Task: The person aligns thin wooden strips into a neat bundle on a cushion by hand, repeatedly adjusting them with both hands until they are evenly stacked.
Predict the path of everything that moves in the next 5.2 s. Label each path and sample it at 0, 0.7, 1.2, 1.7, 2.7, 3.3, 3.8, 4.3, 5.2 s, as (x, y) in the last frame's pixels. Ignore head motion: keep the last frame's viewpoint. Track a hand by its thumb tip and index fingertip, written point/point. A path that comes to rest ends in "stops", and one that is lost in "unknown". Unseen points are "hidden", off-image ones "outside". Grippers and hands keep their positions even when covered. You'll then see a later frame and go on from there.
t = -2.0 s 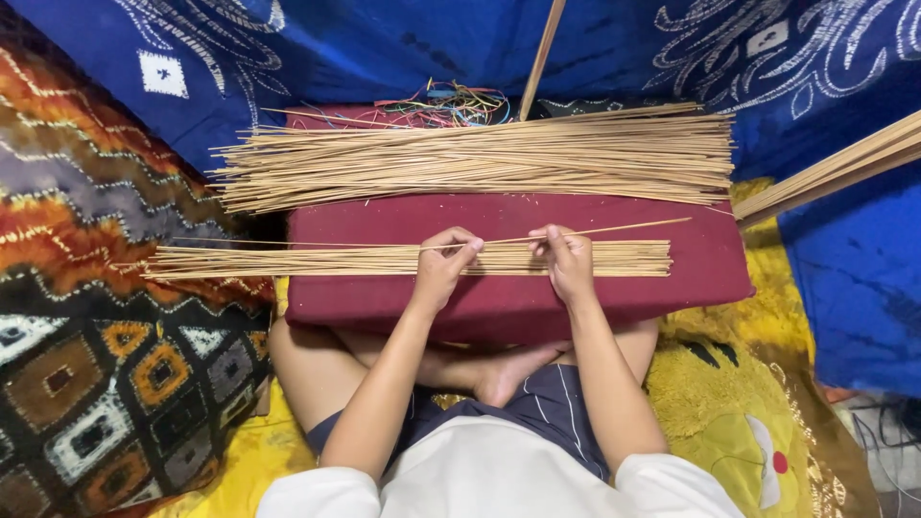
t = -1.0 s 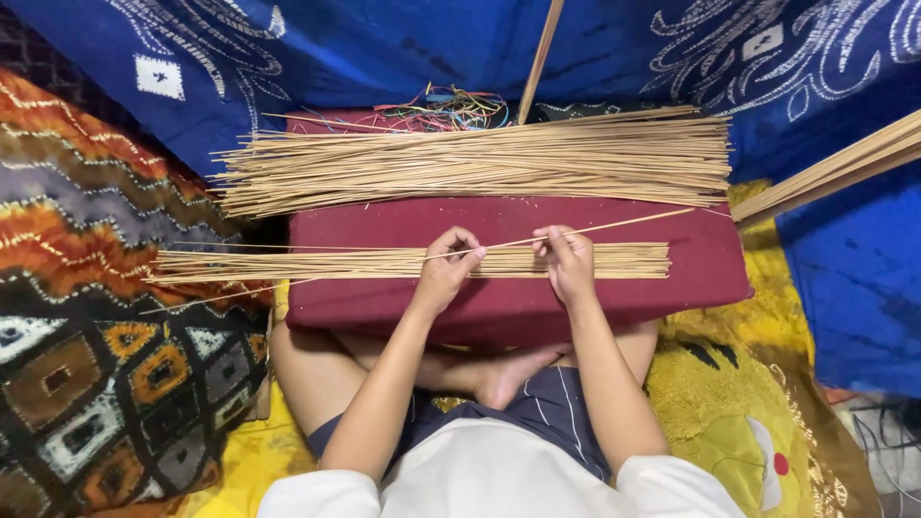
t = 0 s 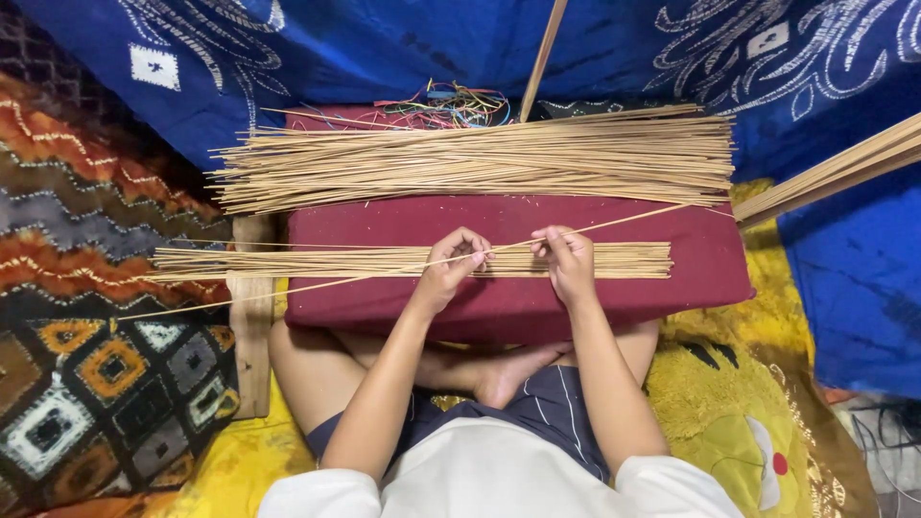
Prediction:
thin wooden strip: (406, 268) (406, 268) (409, 263) (408, 263) (418, 265) (422, 260) (421, 261) (441, 242) (442, 244)
left hand: (484, 253)/(479, 252) (481, 255)/(479, 254) (479, 250)/(469, 252) (478, 249)/(468, 251) (481, 254)/(463, 257) (480, 251)/(464, 253) (482, 253)/(466, 255) (459, 237)/(453, 239) (468, 240)/(466, 240)

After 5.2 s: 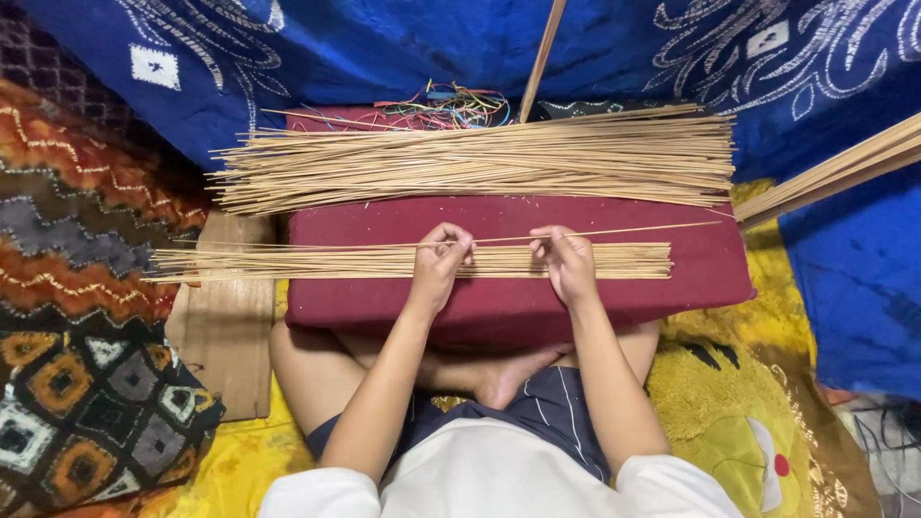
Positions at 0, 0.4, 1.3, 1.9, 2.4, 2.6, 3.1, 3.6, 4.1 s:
thin wooden strip: (443, 243) (452, 237) (503, 234) (525, 237) (507, 232) (506, 234) (500, 235) (473, 232) (461, 233)
left hand: (470, 239)/(468, 239) (464, 233)/(470, 233) (456, 229)/(462, 226) (473, 237)/(480, 235) (443, 223)/(457, 223) (453, 227)/(466, 228) stops

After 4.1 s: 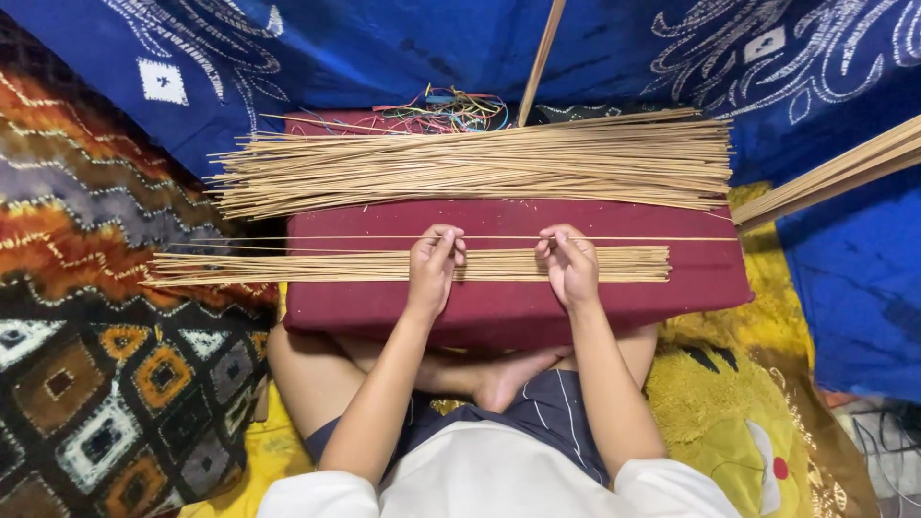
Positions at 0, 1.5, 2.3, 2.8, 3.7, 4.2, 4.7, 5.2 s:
thin wooden strip: (458, 237) (451, 241) (451, 239) (437, 239) (415, 241) (399, 246) stops

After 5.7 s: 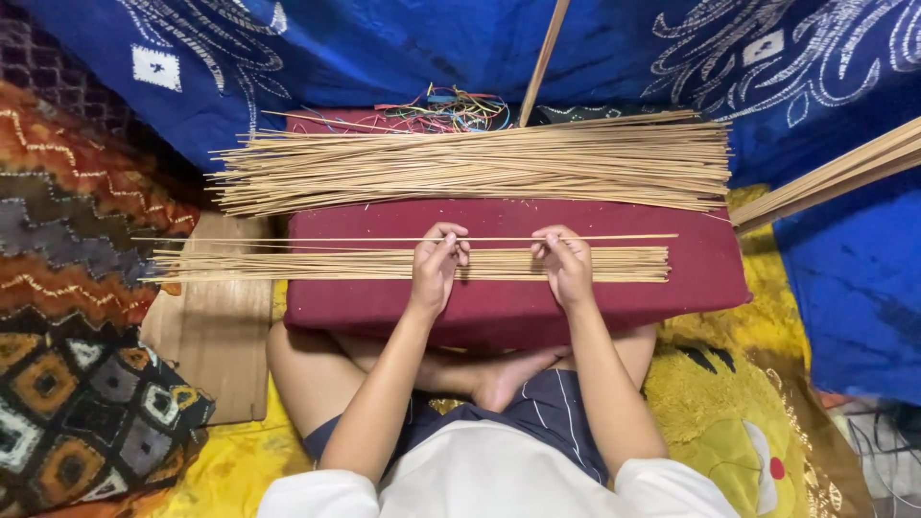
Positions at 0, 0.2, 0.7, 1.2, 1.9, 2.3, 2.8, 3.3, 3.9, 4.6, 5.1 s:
thin wooden strip: (404, 239) (397, 239) (385, 243) (380, 244) (365, 240) (363, 240) (365, 240) (367, 233) (398, 249) (380, 238) (354, 252)
left hand: (453, 233)/(464, 231) (452, 233)/(461, 230) (459, 235)/(469, 234) (459, 236)/(468, 236) (455, 235)/(464, 235) (451, 233)/(463, 234) (449, 233)/(462, 236) (450, 234)/(459, 232) (470, 243)/(478, 240) (436, 229)/(450, 228) (420, 242)/(433, 243)
right hand: (552, 234)/(534, 233) (549, 235)/(532, 234) (561, 232)/(536, 231) (556, 236)/(526, 234) (544, 240)/(525, 239) (541, 239)/(523, 238) (546, 238)/(531, 231) (563, 236)/(548, 235) (555, 235)/(541, 235) (513, 250)/(508, 252) (562, 248)/(556, 238)

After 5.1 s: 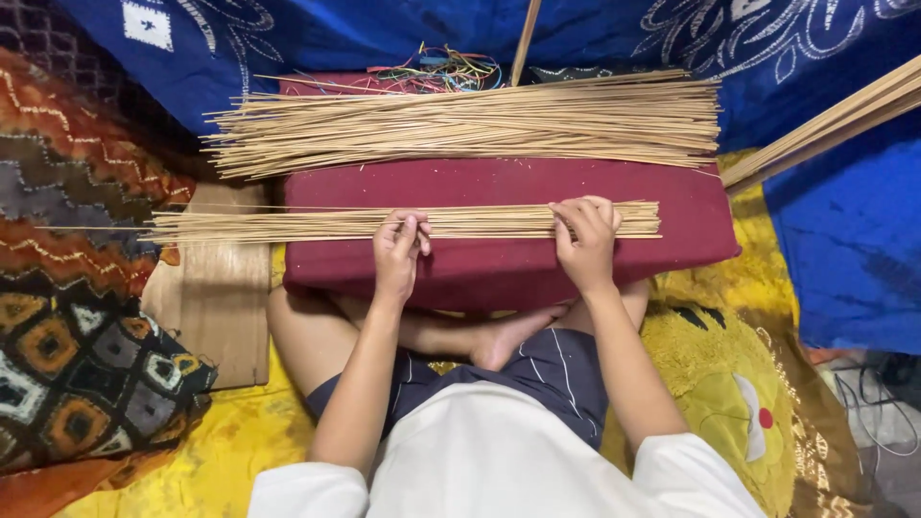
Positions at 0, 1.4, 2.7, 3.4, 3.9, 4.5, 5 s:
left hand: (410, 214)/(423, 215) (425, 229)/(431, 221) (446, 244)/(430, 215) (447, 180)/(448, 160) (472, 154)/(475, 138) (482, 168)/(478, 158) (473, 158)/(477, 160)
right hand: (555, 217)/(548, 207) (578, 224)/(574, 215) (576, 236)/(576, 217) (552, 161)/(556, 139) (531, 157)/(531, 143) (523, 170)/(525, 161) (525, 161)/(521, 155)

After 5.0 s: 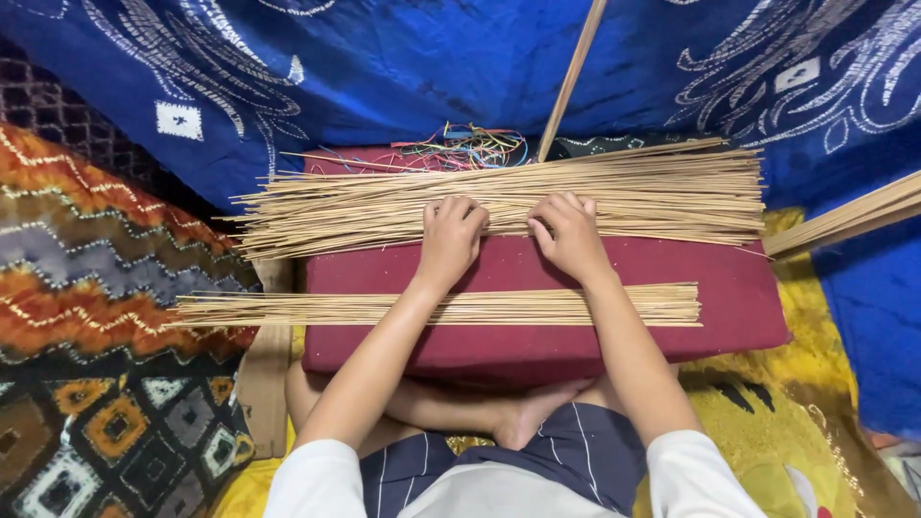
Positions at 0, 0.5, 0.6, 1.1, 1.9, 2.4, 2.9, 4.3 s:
thin wooden strip: hidden (410, 229) (405, 230) (444, 229) (444, 265) (439, 274) stops
left hand: (481, 223)/(485, 224) (433, 224)/(435, 223) (420, 228)/(422, 226) (443, 285)/(427, 274) (474, 263)/(480, 255) (506, 269)/(515, 263) stops
right hand: (531, 224)/(527, 219) (565, 229)/(559, 225) (544, 242)/(540, 236) (563, 228)/(546, 230) (552, 255)/(539, 249) (546, 266)/(535, 261) stops

